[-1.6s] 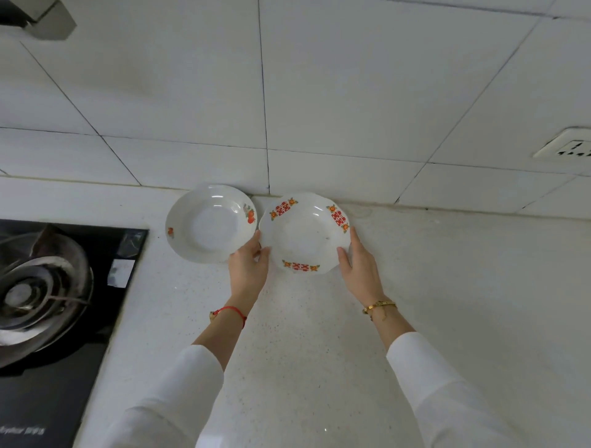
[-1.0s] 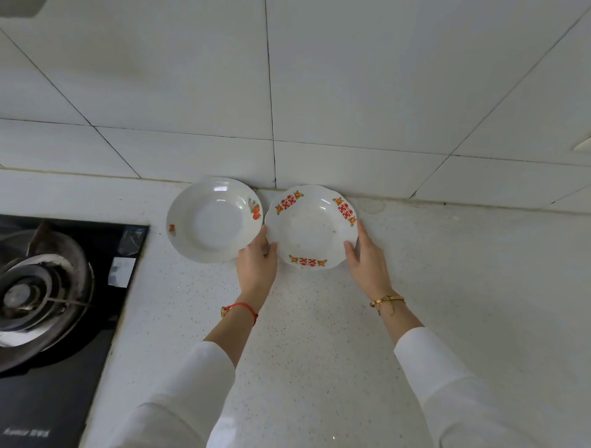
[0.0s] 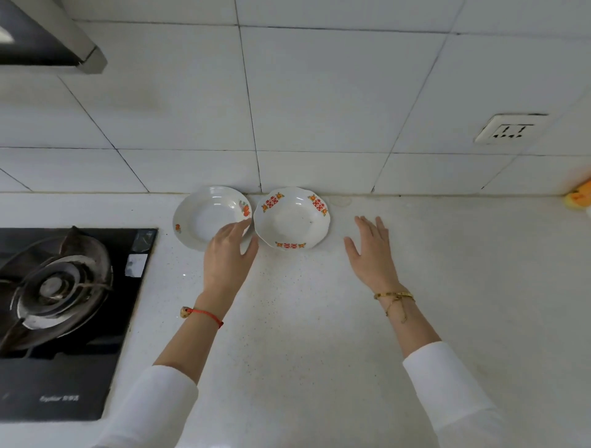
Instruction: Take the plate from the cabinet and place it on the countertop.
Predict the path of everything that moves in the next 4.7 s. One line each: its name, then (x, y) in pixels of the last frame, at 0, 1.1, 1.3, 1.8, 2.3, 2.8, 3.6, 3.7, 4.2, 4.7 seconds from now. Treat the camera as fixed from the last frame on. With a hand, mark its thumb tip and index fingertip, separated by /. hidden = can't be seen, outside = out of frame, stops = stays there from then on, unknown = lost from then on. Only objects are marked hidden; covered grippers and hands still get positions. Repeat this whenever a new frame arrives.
left hand: (255, 237)/(249, 221) outside outside outside outside outside outside outside (332, 421)/(332, 409) (340, 368)/(337, 358)
right hand: (349, 236)/(359, 216) outside outside outside outside outside outside outside/(416, 443) (396, 406)/(399, 390) (388, 364)/(392, 350)

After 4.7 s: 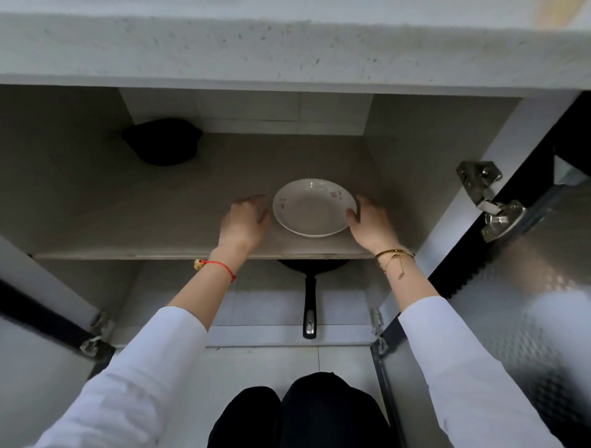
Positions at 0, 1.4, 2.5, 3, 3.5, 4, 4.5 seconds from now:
white plate with pink flowers: (314, 207) (293, 238) (246, 340) (214, 276) hidden hidden hidden
left hand: (267, 210)/(267, 203) (249, 251)/(253, 239) (193, 355)/(186, 314) (134, 318)/(132, 265) unknown
right hand: (348, 208)/(356, 196) (343, 245)/(334, 232) (322, 333)/(309, 301) (322, 301)/(320, 253) unknown

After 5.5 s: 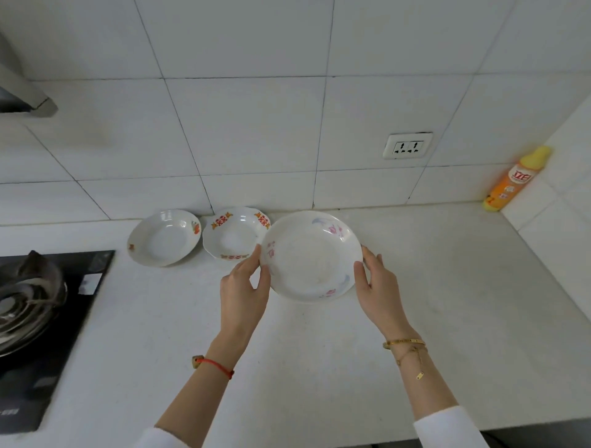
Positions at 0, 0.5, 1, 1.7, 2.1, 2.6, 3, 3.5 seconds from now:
white plate with pink flowers: (310, 255) (308, 225) (310, 225) (305, 230) stops
left hand: (265, 264)/(260, 244) (274, 236)/(268, 218) (285, 239)/(275, 219) (285, 246)/(273, 226) (286, 245)/(273, 225) (289, 247)/(275, 228) (287, 248)/(278, 228) (283, 246)/(277, 226)
right hand: (359, 262)/(354, 245) (346, 227)/(341, 216) (339, 228)/(335, 220) (331, 230)/(328, 225) (331, 228)/(328, 224) (331, 232)/(336, 220) stops

